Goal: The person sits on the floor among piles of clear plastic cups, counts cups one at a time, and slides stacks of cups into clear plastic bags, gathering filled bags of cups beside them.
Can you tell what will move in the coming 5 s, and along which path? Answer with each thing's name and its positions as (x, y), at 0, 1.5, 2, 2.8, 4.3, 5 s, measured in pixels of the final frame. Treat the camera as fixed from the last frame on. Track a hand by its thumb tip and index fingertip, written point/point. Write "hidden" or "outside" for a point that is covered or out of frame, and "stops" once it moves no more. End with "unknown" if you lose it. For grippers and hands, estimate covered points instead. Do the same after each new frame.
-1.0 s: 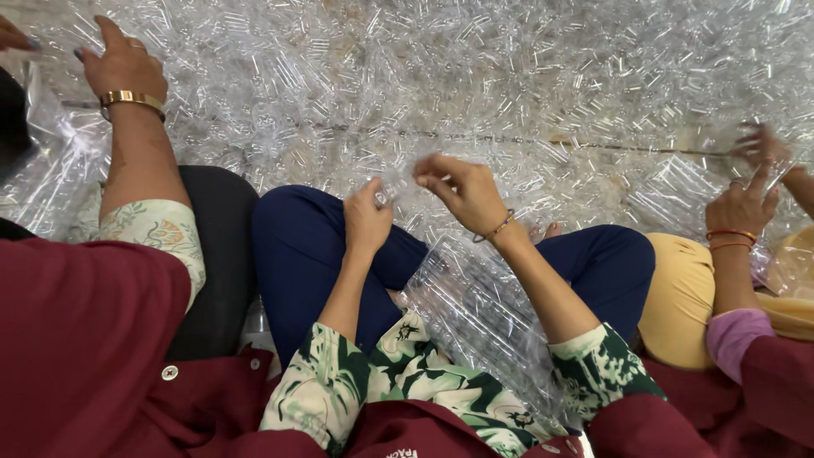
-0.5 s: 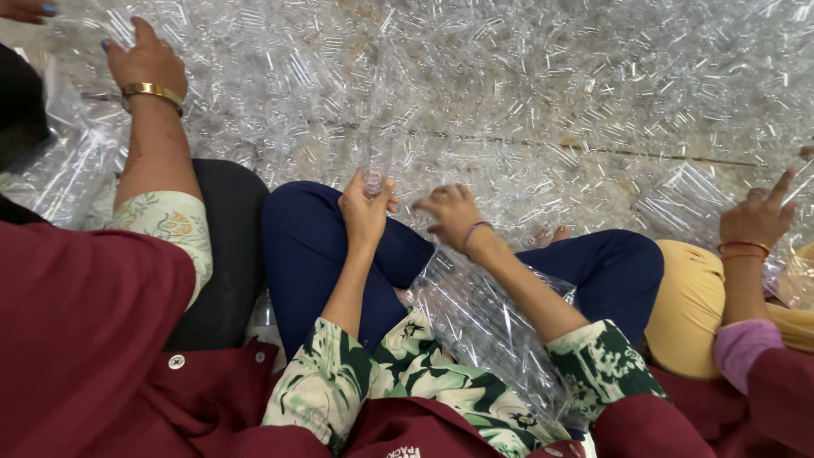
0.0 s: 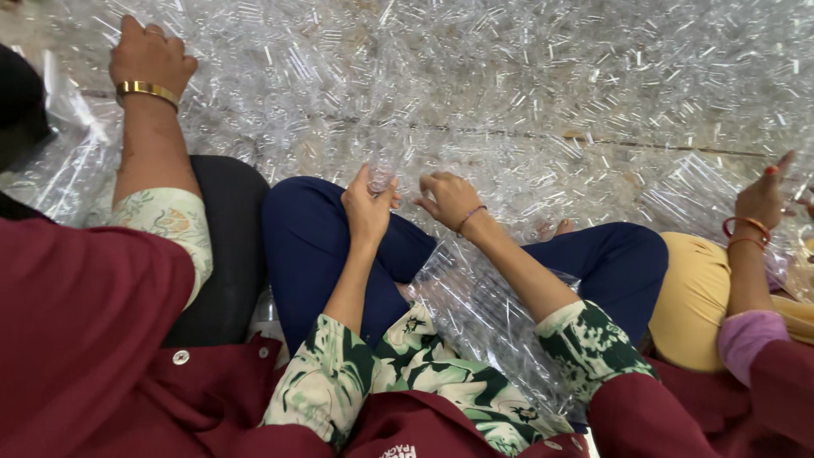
stack of clear plastic cups: (385, 150) (414, 159) (403, 157) (371, 166) (407, 149) (363, 158)
left hand: (395, 180)/(386, 176) (405, 188)/(397, 183) (412, 183)/(403, 175) (396, 195)/(398, 183) (418, 190)/(420, 192) (400, 185)/(401, 185)
right hand: (416, 202)/(426, 190) (453, 168)/(478, 99) (448, 184)/(455, 155) (478, 229)/(475, 206) (481, 175)/(464, 177) (447, 193)/(447, 184)

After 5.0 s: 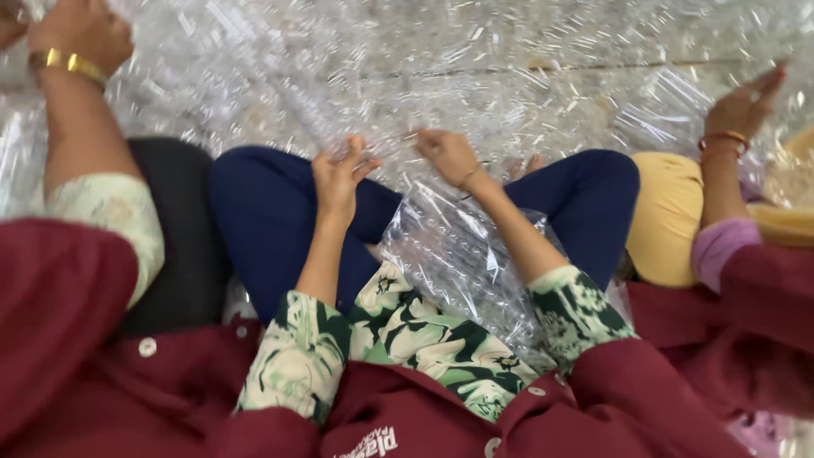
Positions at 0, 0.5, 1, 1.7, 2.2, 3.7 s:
stack of clear plastic cups: (313, 117) (291, 120) (333, 120) (356, 102) (352, 103) (450, 128)
left hand: (356, 141)/(359, 141) (338, 148)/(337, 148) (362, 149)/(360, 152) (373, 144)/(375, 144) (372, 146)/(372, 144) (389, 180)/(395, 172)
right hand: (409, 143)/(409, 134) (376, 184)/(379, 144) (416, 116)/(410, 130) (448, 154)/(440, 132) (472, 130)/(470, 122) (498, 94)/(539, 62)

